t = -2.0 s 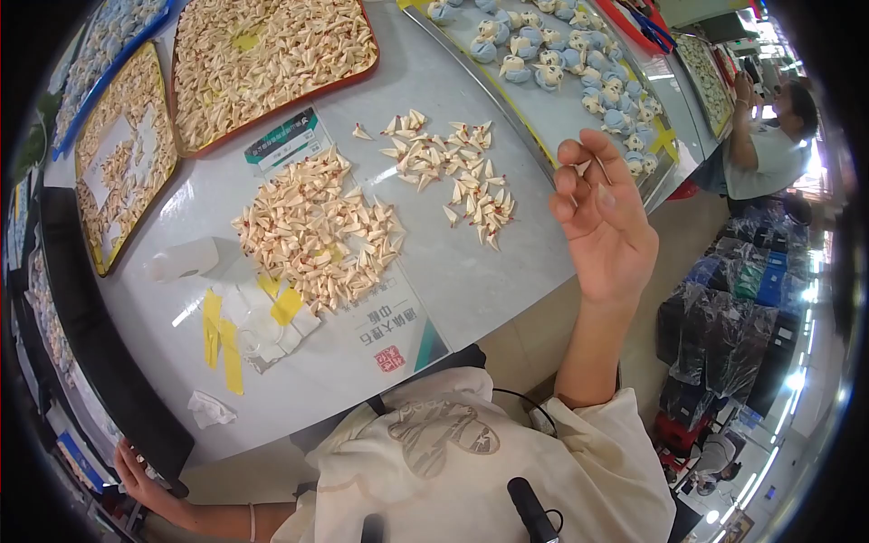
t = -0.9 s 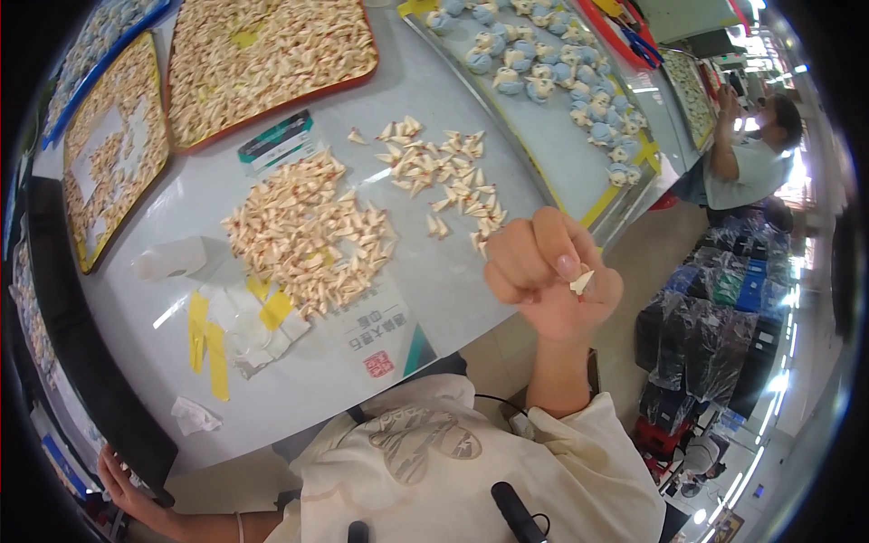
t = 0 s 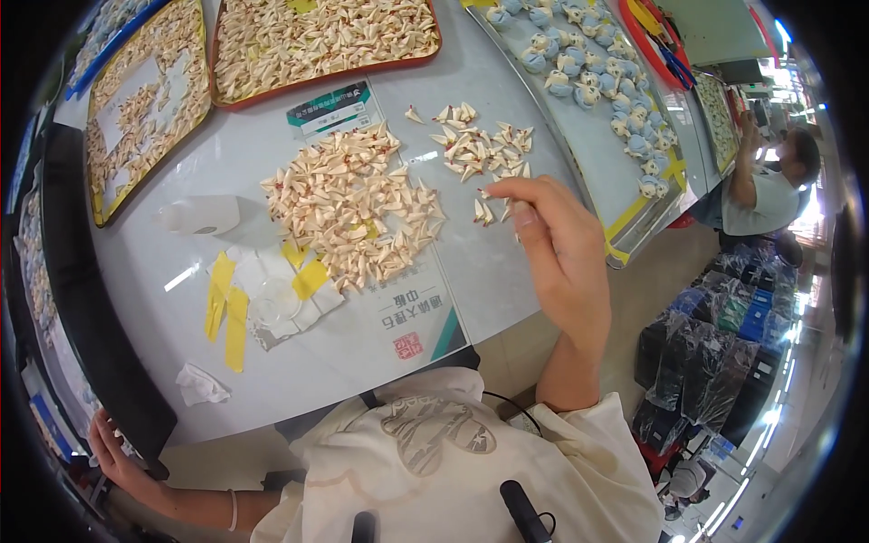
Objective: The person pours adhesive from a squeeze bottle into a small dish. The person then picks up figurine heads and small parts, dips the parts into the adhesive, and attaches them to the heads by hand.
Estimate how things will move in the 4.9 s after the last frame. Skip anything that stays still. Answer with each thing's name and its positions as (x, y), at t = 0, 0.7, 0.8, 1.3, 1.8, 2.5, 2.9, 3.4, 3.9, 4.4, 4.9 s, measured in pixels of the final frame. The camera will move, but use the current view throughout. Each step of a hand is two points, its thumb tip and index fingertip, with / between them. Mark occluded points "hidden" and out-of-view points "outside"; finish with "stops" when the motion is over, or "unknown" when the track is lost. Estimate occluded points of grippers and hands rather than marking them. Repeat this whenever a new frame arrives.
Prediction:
translucent squeeze bottle: (201, 216) (201, 216) (201, 216) (201, 216) (201, 216) (275, 232) (335, 259) (318, 299) (340, 264) (174, 225) (175, 233)
blue and cream figurine head: hidden hidden hidden hidden hidden (112, 412) (137, 489) (244, 437) (245, 401) (240, 388) (244, 397)
left hand: (100, 424)/(103, 410) (101, 425)/(106, 412) (101, 424)/(106, 411) (108, 410)/(103, 395) (123, 414)/(114, 398) (123, 428)/(105, 403) (158, 503)/(143, 499) (278, 469)/(264, 457) (261, 421)/(248, 395) (255, 412)/(240, 377) (269, 425)/(237, 382)
right hand: (520, 220)/(504, 201) (488, 254)/(524, 182) (476, 243)/(523, 167) (476, 223)/(508, 159) (357, 163)/(346, 95) (278, 232)/(270, 206) (328, 279)/(336, 220) (308, 314)/(321, 264) (332, 282)/(352, 221) (188, 228)/(162, 196) (383, 259)/(376, 242)

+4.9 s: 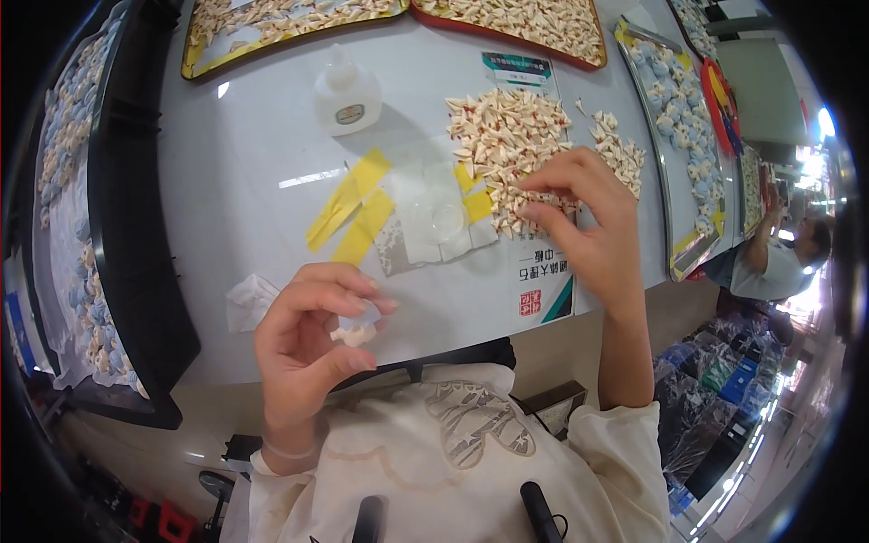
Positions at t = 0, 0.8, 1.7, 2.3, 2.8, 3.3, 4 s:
blue and cream figurine head: (356, 324) (378, 323) (379, 326) (392, 335) (391, 332) (404, 349) (389, 333)
small cream pointed part: hidden (587, 244) (523, 223) (472, 215) (447, 342) (435, 347) (407, 344)
left hand: (380, 366)/(354, 304) (412, 363)/(387, 311) (386, 368)/(376, 298) (393, 379)/(392, 316) (393, 372)/(388, 299) (413, 373)/(398, 324) (406, 367)/(380, 320)
right hand: (541, 214)/(544, 196) (585, 260)/(599, 236) (527, 229)/(535, 209) (491, 214)/(493, 194) (444, 364)/(478, 327) (449, 351)/(447, 343) (555, 247)/(564, 227)

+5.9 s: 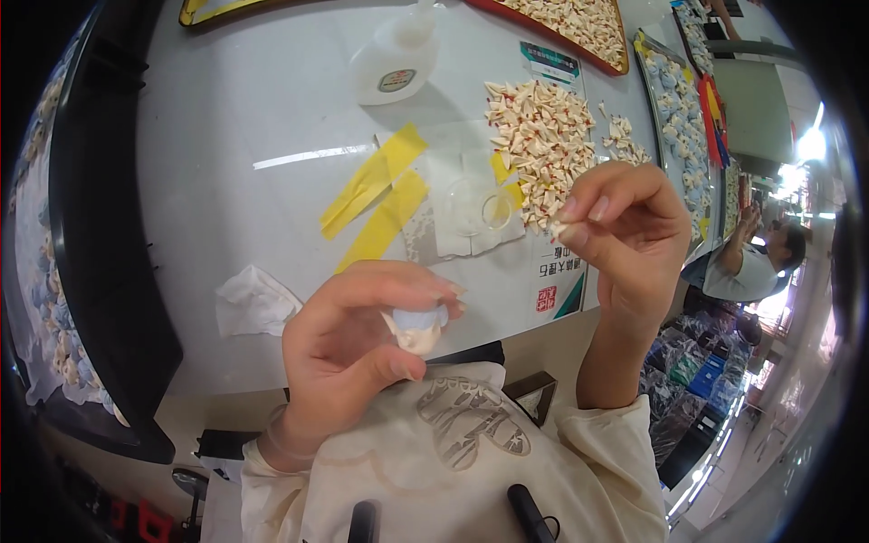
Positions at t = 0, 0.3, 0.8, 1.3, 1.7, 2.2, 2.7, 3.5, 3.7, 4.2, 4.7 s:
blue and cream figurine head: (418, 327) (421, 331) (425, 335) (435, 351) (444, 368) (448, 373) (523, 356) hidden hidden hidden hidden
blue and cream figurine head: hidden hidden hidden hidden hidden hidden hidden hidden hidden (52, 346) (371, 420)
small cream pointed part: (388, 322) (391, 324) (394, 327) (408, 348) hidden hidden hidden hidden hidden hidden hidden
small cream pointed part: (558, 229) (523, 213) (503, 205) (465, 354) (464, 361) (465, 364) hidden hidden hidden hidden hidden
small cream pointed part: hidden hidden hidden hidden hidden hidden hidden hidden hidden (659, 215) (646, 229)
left hand: (427, 381)/(421, 303) (431, 391)/(430, 301) (437, 391)/(436, 308) (446, 394)/(439, 319) (453, 386)/(450, 336) (459, 381)/(441, 352) (489, 378)/(489, 365) unknown
right hand: (567, 239)/(601, 217) (541, 218)/(569, 195) (529, 208)/(557, 200) (473, 354)/(533, 357) (477, 337)/(487, 332) (489, 360)/(493, 343) (531, 375)/(511, 316) (667, 236)/(659, 239) (641, 215)/(645, 205) (666, 215)/(668, 208) (647, 237)/(653, 222)

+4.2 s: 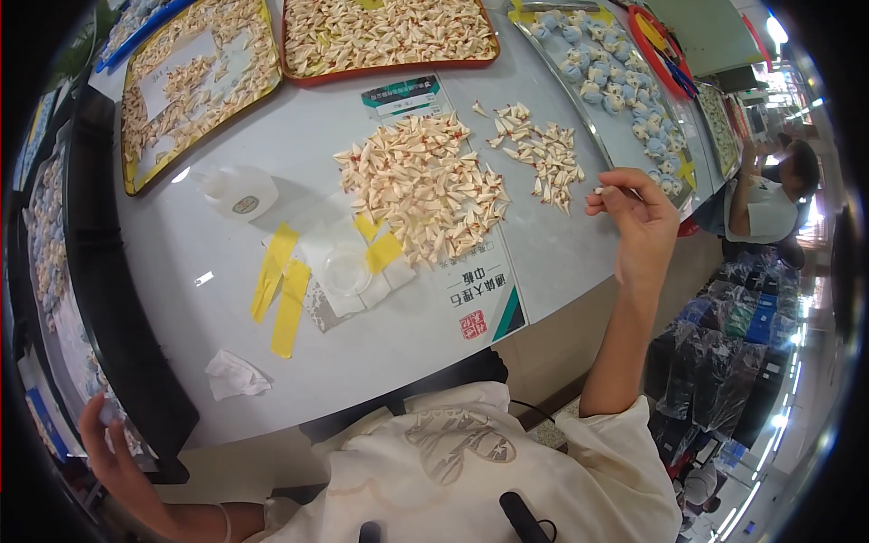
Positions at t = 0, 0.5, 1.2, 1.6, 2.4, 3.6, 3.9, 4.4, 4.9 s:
blue and cream figurine head: (107, 411) (291, 440) (326, 364) (316, 365) (324, 373) (334, 374) (335, 376) (334, 375) (341, 376)
small cream pointed part: (599, 191) (581, 215) (507, 261) (443, 300) (433, 259) hidden hidden hidden hidden
small cream pointed part: hidden hidden hidden hidden hidden hidden (480, 161) (504, 179) (398, 252)
left hand: (118, 425)/(108, 399) (321, 455)/(297, 450) (343, 391)/(316, 351) (326, 393)/(308, 347) (345, 421)/(322, 357) (357, 409)/(329, 357) (358, 413)/(333, 357) (357, 418)/(331, 358) (354, 414)/(336, 352)
right hand: (607, 189)/(607, 180) (585, 223)/(588, 204) (533, 269)/(527, 255) (452, 294)/(450, 277) (427, 274)/(442, 243) (475, 185)/(471, 162) (485, 176)/(488, 161) (507, 180)/(510, 157) (409, 246)/(417, 213)

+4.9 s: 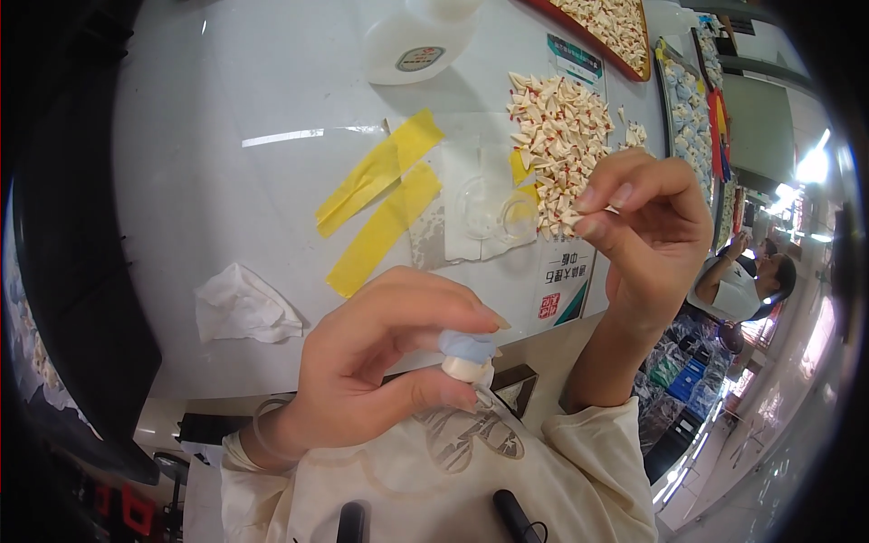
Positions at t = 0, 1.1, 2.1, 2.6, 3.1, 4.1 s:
blue and cream figurine head: (467, 356) (462, 359) (446, 342) (479, 352) (484, 370) (456, 344)
small cream pointed part: (576, 221) (495, 350) (466, 353) (510, 353) (507, 364) (474, 354)
left hand: (466, 406)/(481, 324) (462, 394)/(462, 334) (457, 397)/(455, 311) (487, 396)/(475, 321) (484, 398)/(489, 343) (475, 386)/(455, 327)
right hand: (588, 220)/(629, 197) (485, 367)/(546, 376) (637, 194)/(643, 174) (519, 356)/(539, 334) (531, 359)/(530, 358) (643, 214)/(652, 198)

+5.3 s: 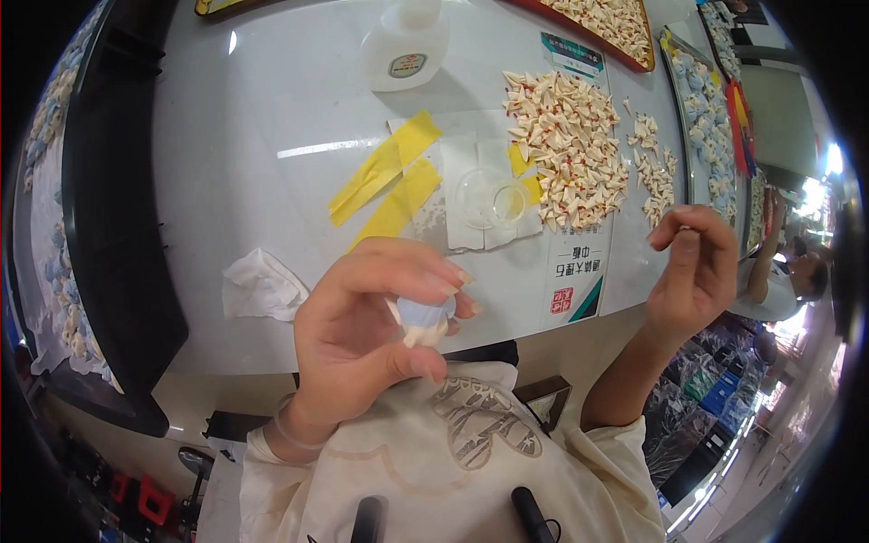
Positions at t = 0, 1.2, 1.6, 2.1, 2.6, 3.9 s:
blue and cream figurine head: (425, 319) (439, 341) (437, 334) (435, 334) (454, 361) hidden
small cream pointed part: (395, 311) (409, 328) (411, 322) (405, 325) hidden hidden
small cream pointed part: (683, 228) (519, 207) (522, 198) (481, 359) (477, 364) hidden
left hand: (446, 389)/(437, 290) (451, 406)/(459, 314) (453, 400)/(457, 307) (449, 389)/(438, 304) (454, 387)/(454, 328) (403, 410)/(404, 407)
right hand: (687, 230)/(682, 215) (542, 216)/(551, 186) (542, 213)/(545, 184) (475, 358)/(492, 339) (481, 348)/(500, 351) (722, 237)/(738, 221)

